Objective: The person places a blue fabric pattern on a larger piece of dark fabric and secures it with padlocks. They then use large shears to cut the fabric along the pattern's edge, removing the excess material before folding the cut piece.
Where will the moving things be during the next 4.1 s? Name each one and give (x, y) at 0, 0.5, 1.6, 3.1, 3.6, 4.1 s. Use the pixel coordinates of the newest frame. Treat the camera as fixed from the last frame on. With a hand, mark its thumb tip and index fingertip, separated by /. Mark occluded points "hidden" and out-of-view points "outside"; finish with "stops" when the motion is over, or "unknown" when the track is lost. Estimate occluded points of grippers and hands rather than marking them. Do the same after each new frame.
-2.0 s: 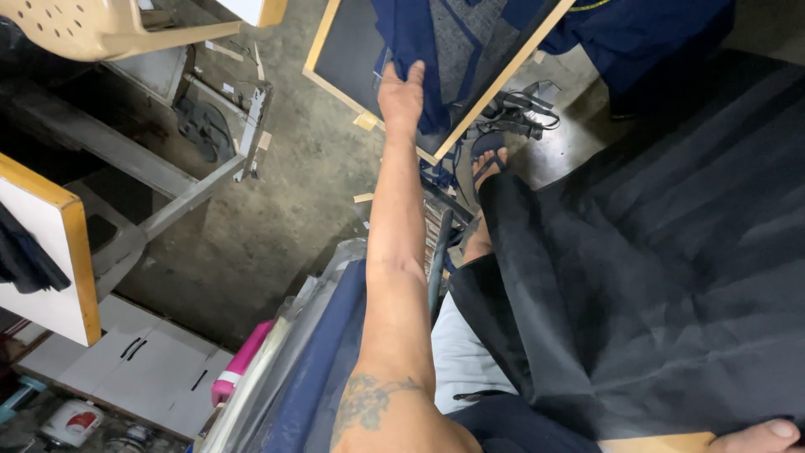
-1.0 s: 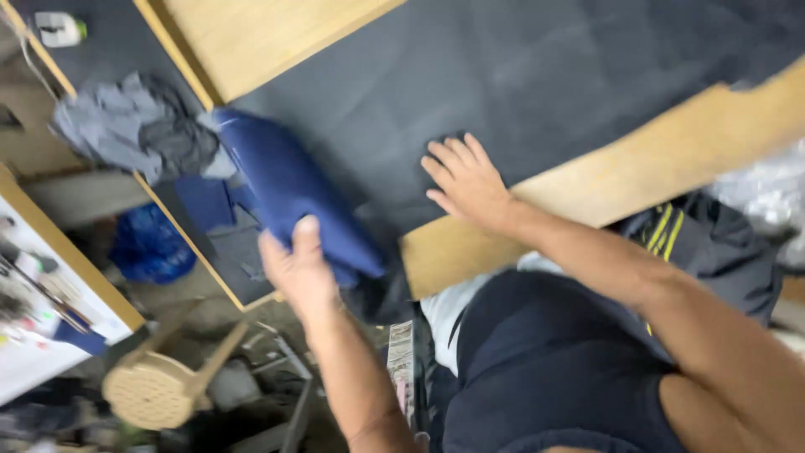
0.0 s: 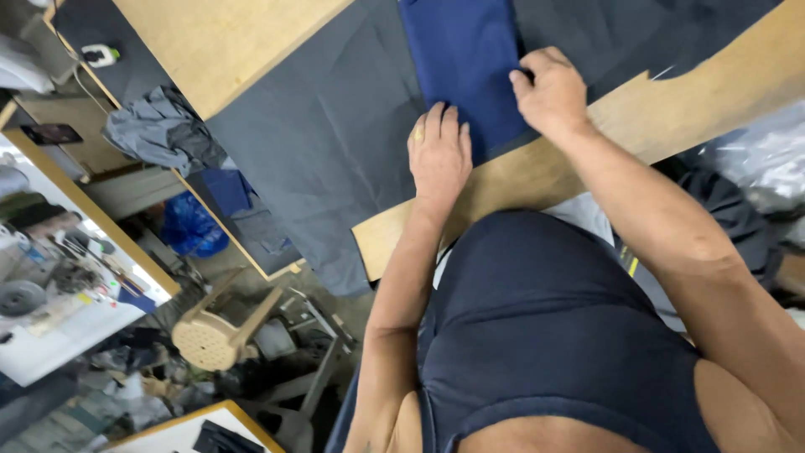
blue fabric pattern piece: (463, 69) (438, 80) (407, 89) (498, 112) (541, 65) (497, 79)
left hand: (464, 123)/(453, 106) (415, 105)/(415, 95) (426, 96)/(413, 83) (362, 159)/(352, 156) (366, 162)/(352, 161) (364, 166)/(342, 163)
right hand: (513, 71)/(518, 66) (508, 74)/(507, 52) (477, 84)/(472, 91) unknown

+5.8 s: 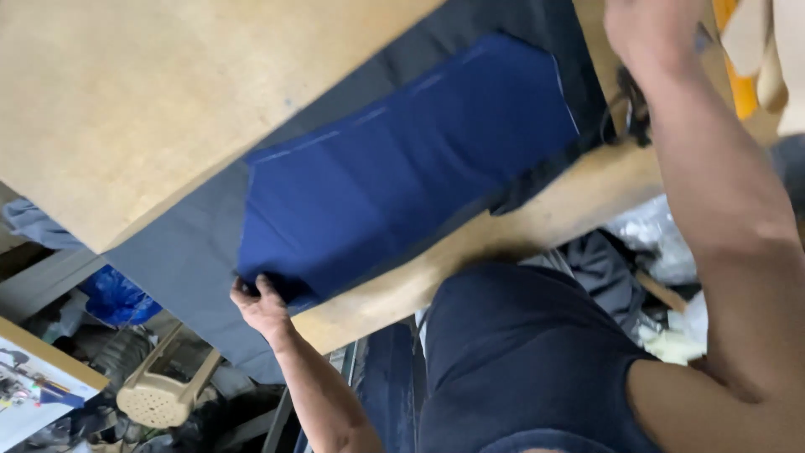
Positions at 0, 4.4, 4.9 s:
blue fabric pattern piece: (402, 164) (398, 117) (406, 119)
left hand: (259, 276)/(240, 276) (239, 219)/(238, 221) (237, 224)/(237, 222)

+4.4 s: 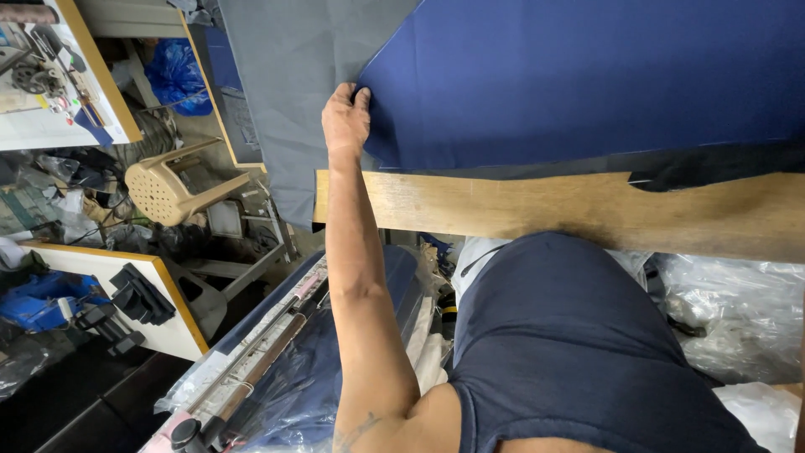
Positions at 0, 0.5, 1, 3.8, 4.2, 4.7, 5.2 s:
blue fabric pattern piece: (591, 82) (596, 89) (579, 98) (475, 147) (463, 142) (461, 130) (470, 108)
left hand: (366, 89)/(361, 90) (360, 93)/(358, 91) (357, 101)/(352, 101) (364, 135)/(371, 139) (352, 160)/(354, 151) (364, 157)/(364, 152) (354, 148)/(355, 146)

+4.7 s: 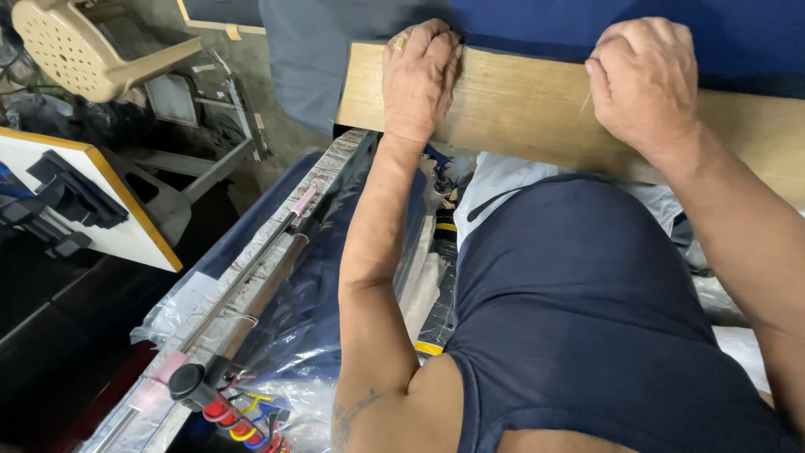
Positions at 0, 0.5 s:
blue fabric pattern piece: (616, 23) outside
left hand: (458, 46)/(455, 37) (456, 30)/(453, 25)

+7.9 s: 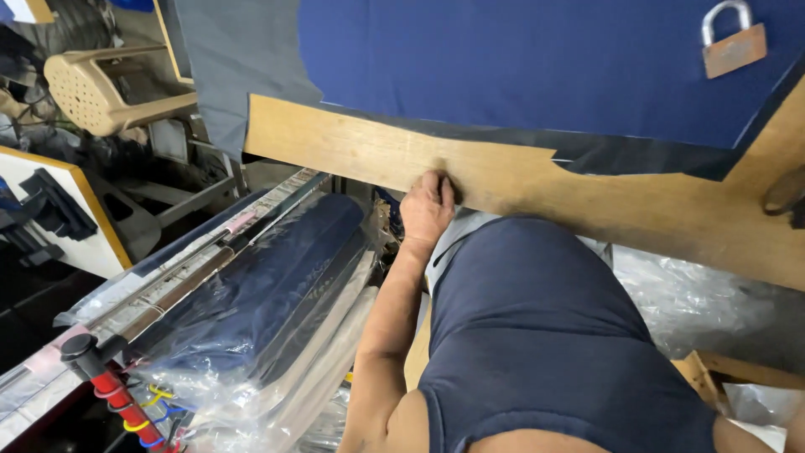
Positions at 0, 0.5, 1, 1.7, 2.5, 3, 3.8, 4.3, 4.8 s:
large padlock: (733, 48) (630, 41) (533, 35) (547, 17) (547, 17) (547, 17) hidden hidden hidden
small padlock: hidden hidden hidden (333, 26) (379, 22) (379, 22) hidden hidden hidden
large tailor's shears: (790, 199) hidden hidden hidden hidden hidden (538, 146) (343, 158) (294, 163)
left hand: (450, 181)/(441, 182) (436, 174)/(435, 165) (379, 67)/(364, 38) (331, 65)/(315, 29) (417, 154)/(407, 159) (453, 184)/(445, 187) (475, 207)/(486, 194) (353, 212)/(353, 214) (289, 217)/(282, 213)

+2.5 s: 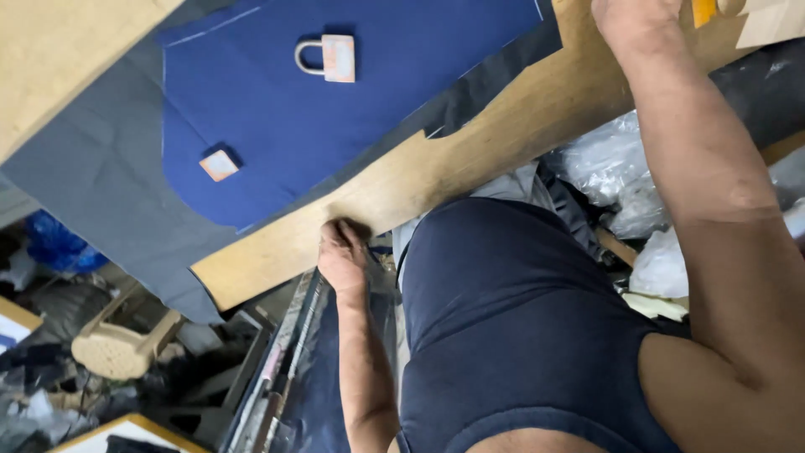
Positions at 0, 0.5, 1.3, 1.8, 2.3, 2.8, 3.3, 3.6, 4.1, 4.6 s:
large tailor's shears: hidden hidden (412, 153) (288, 274) (263, 303) (247, 286) (247, 282) (243, 284) (230, 287) (165, 277)
left hand: (344, 224)/(340, 234) (385, 225)/(383, 231) (406, 233)/(407, 216) (326, 309)/(328, 309) (292, 346)/(286, 347) (260, 329)/(254, 326) (255, 329)/(251, 331) (246, 331)/(256, 328) (231, 336)/(248, 324) (154, 309)/(153, 298)

